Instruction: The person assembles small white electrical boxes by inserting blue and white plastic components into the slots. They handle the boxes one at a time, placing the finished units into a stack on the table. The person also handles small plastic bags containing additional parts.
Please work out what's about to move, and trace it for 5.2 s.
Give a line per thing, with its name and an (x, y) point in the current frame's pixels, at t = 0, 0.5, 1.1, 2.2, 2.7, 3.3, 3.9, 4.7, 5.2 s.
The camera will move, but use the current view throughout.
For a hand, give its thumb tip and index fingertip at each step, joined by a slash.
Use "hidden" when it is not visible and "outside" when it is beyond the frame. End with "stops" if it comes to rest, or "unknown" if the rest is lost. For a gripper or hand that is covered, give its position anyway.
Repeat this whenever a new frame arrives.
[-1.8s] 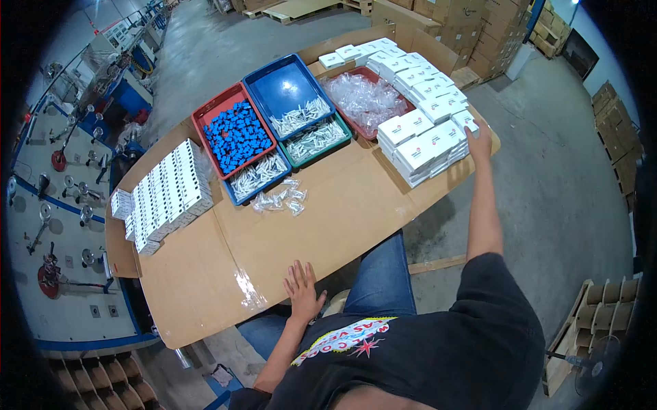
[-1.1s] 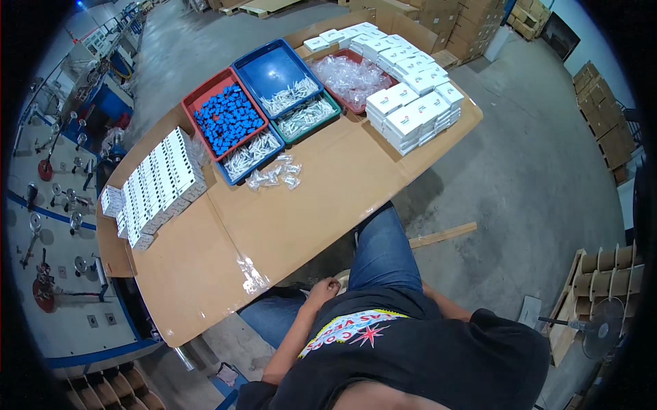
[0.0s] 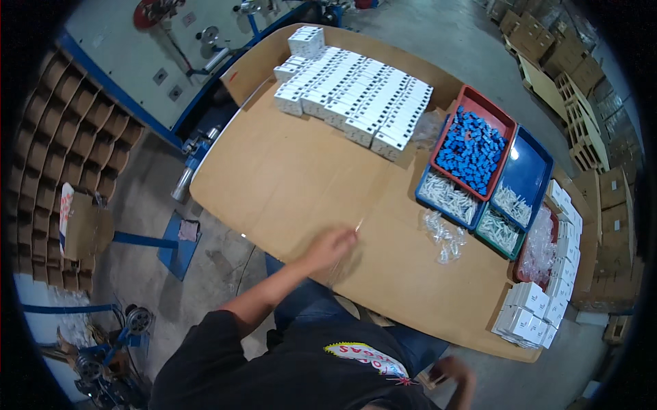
white electrical box: (309, 35) (309, 35) (309, 35) (306, 30) (338, 137) (373, 240) (374, 248) (389, 247) (388, 253)
white electrical box: hidden hidden hidden hidden (334, 144) (359, 255) (357, 261) (336, 202) (333, 186)
white electrical box: hidden hidden hidden hidden (329, 152) (357, 266) (355, 269) (339, 220) (323, 203)
white electrical box: hidden hidden hidden hidden (331, 160) (356, 272) (354, 272) (340, 227) (329, 219)
white electrical box: (304, 48) (304, 48) (304, 48) (307, 43) (338, 167) (357, 276) (343, 253) stops
white square box lid: hidden hidden hidden hidden hidden (375, 229) (373, 237) (388, 241) (386, 246)
left hand: (352, 242)/(354, 234) (335, 205)/(327, 190) (339, 214)/(328, 197) (344, 218)/(330, 199) (335, 208)/(327, 194) (365, 253)/(348, 222) (357, 258)/(348, 230) (327, 211)/(310, 188) (323, 195)/(298, 176)
right hand: (434, 367)/(431, 374) (414, 303)/(416, 304) (304, 57)/(319, 40) (309, 46)/(310, 22) (346, 173)/(361, 131) (367, 262)/(372, 243) (361, 261)/(379, 247) (379, 259)/(396, 239) (375, 258)/(396, 237)

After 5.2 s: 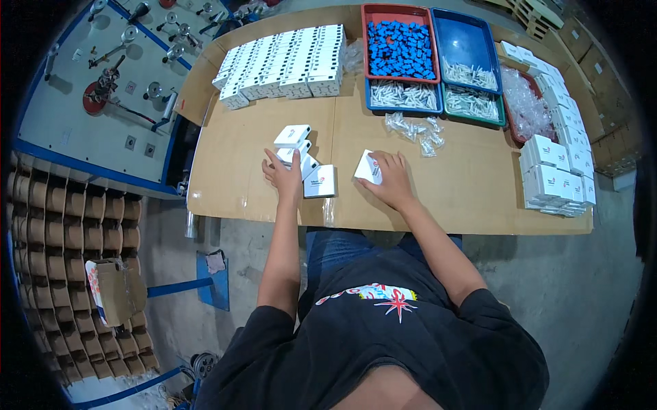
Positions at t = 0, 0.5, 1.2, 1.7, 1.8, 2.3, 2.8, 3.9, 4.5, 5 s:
white electrical box: (370, 169) (377, 188) (367, 192) (366, 189) (366, 188) (360, 181) (363, 191) (368, 198) (364, 199) (361, 194)
white square box lid: (369, 167) (378, 186) (367, 190) (368, 186) (369, 185) (364, 182) (399, 171) (393, 182) stops
small blue plastic connector: hidden hidden hidden hidden hidden hidden (361, 172) (382, 184) hidden hidden
left hand: (294, 153)/(267, 148) (366, 182)/(389, 188) (362, 186)/(377, 184) (365, 184)/(372, 178) (369, 184)/(357, 167) (373, 189)/(351, 166) (364, 193)/(362, 174) (374, 200)/(367, 177) (368, 203)/(365, 178) (350, 188)/(355, 174)
right hand: (363, 182)/(372, 154) (376, 206)/(374, 170) (374, 204)/(369, 176) (381, 195)/(370, 173) (377, 191)/(372, 167) (373, 198)/(367, 173) (419, 170)/(406, 175) (376, 190)/(377, 188) (410, 96)/(425, 81) (377, 203)/(381, 198)

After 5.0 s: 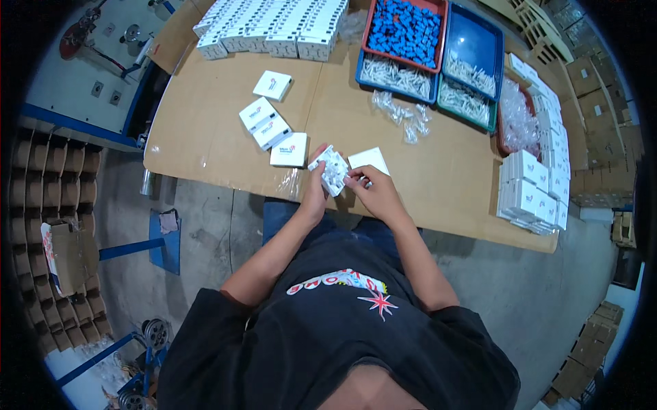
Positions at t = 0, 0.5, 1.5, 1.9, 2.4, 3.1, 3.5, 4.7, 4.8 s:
white electrical box: (331, 169) (333, 176) (346, 175) (363, 179) (368, 186) (454, 169) (461, 170) stops
white electrical box: (258, 115) (258, 115) (258, 115) (258, 115) (258, 115) (258, 115) (264, 112) (364, 178) (362, 177)
white square box lid: (370, 163) (370, 163) (382, 168) (398, 167) (371, 185) (454, 167) (462, 169) hidden hidden
white square box lid: (257, 113) (257, 113) (257, 113) (257, 113) (257, 113) (257, 113) (263, 110) (367, 176) (365, 176)
left hand: (320, 162)/(327, 146) (331, 178)/(334, 153) (351, 186)/(335, 156) (356, 185)/(343, 161) (358, 192)/(354, 167) (293, 146)/(281, 133) (265, 128)/(243, 104) (358, 156)/(380, 167) (356, 158)/(377, 168)
right hand: (347, 182)/(352, 177) (336, 187)/(337, 186) (387, 173)/(402, 168) (403, 172)/(404, 168) (372, 191)/(383, 170) (441, 174)/(458, 164) (449, 169)/(459, 165) (359, 184)/(369, 153) (358, 185)/(367, 154)

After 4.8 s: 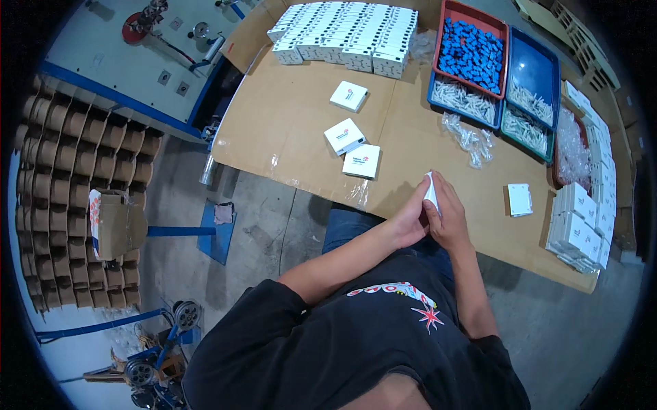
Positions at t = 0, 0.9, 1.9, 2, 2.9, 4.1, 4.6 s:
white electrical box: (430, 195) (426, 196) (419, 187) (419, 186) (425, 189) (423, 198) (414, 192)
white square box lid: (433, 194) (469, 186) (479, 186) stops
small blue plastic connector: hidden (438, 185) (429, 178) (429, 177) hidden (431, 181) (413, 175)
left hand: (425, 176)/(443, 188) (418, 187)/(436, 175) (425, 194)/(426, 171) (425, 194)/(427, 171) (423, 199)/(430, 175) (415, 176)/(438, 188) (402, 177)/(424, 178)
right hand: (425, 202)/(435, 174) (460, 181)/(476, 172) (426, 180)/(425, 173) (427, 180)/(426, 173) (429, 183)/(429, 170) (428, 188)/(434, 175) (417, 201)/(421, 198)

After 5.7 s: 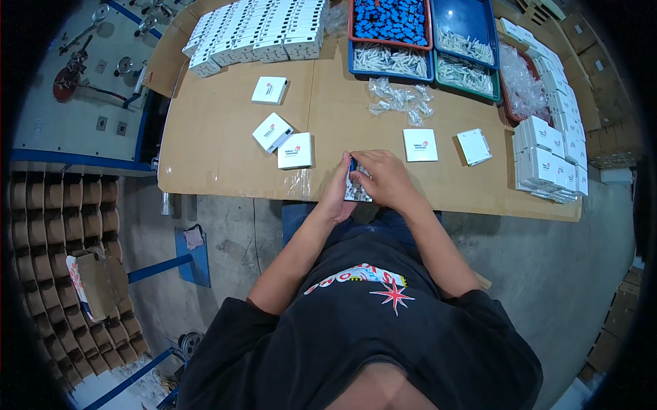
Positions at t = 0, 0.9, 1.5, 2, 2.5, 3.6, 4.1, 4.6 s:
white electrical box: (357, 182) (355, 181) (384, 151) (391, 146) (405, 148) (397, 153) stops
white square box lid: (420, 145) (420, 145) (420, 145) (426, 147) (455, 137) (400, 148) (409, 148) (412, 150)
left hand: (343, 154)/(367, 158) (344, 165)/(361, 160) (344, 160)/(347, 155) (379, 179)/(368, 153) (406, 166)/(395, 129) (388, 167)/(383, 135) (390, 166)/(384, 135) (392, 171)/(389, 138)
right hand: (354, 176)/(351, 156) (391, 71)/(402, 47) (385, 176)/(385, 141) (429, 171)/(423, 135) (479, 136)/(447, 124) (396, 164)/(407, 141) (406, 152)/(418, 129) (411, 158)/(429, 138)

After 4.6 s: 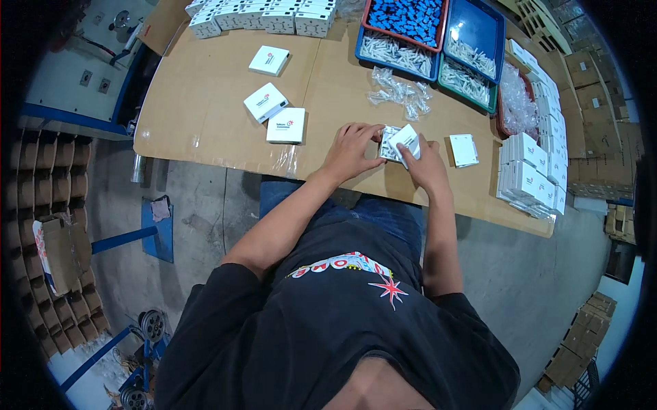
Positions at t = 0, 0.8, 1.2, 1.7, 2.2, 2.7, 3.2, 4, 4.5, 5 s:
white electrical box: (392, 145) (394, 142) (394, 142) (415, 140) (428, 144) stops
white electrical box: (266, 102) (266, 102) (266, 102) (265, 103) (331, 124) (346, 156) (352, 157) (342, 153) (334, 153) (321, 154)
white square box lid: (406, 142) (403, 142) (398, 141) (415, 138) (429, 143) stops
white square box lid: (265, 100) (265, 100) (265, 100) (264, 101) (333, 121) (349, 155) (384, 128) (392, 123) stops
small blue plastic connector: hidden hidden hidden hidden hidden hidden (363, 147) (355, 137) (385, 159) hidden
left hand: (381, 160)/(384, 127) (381, 156)/(383, 129) (377, 153)/(381, 130) (270, 123)/(251, 94) (327, 155)/(322, 106) (334, 126)/(360, 141) (331, 133)/(363, 138) (349, 160)/(351, 130) (339, 158)/(336, 128) (328, 153)/(324, 130)
right hand: (402, 150)/(421, 134) (396, 161)/(411, 124) (390, 157)/(404, 122) (409, 154)/(424, 119) (327, 133)/(345, 103) (338, 168)/(350, 131) (375, 138)/(382, 116) (349, 140)/(350, 138) (381, 159)/(379, 148) (345, 141)/(343, 140)

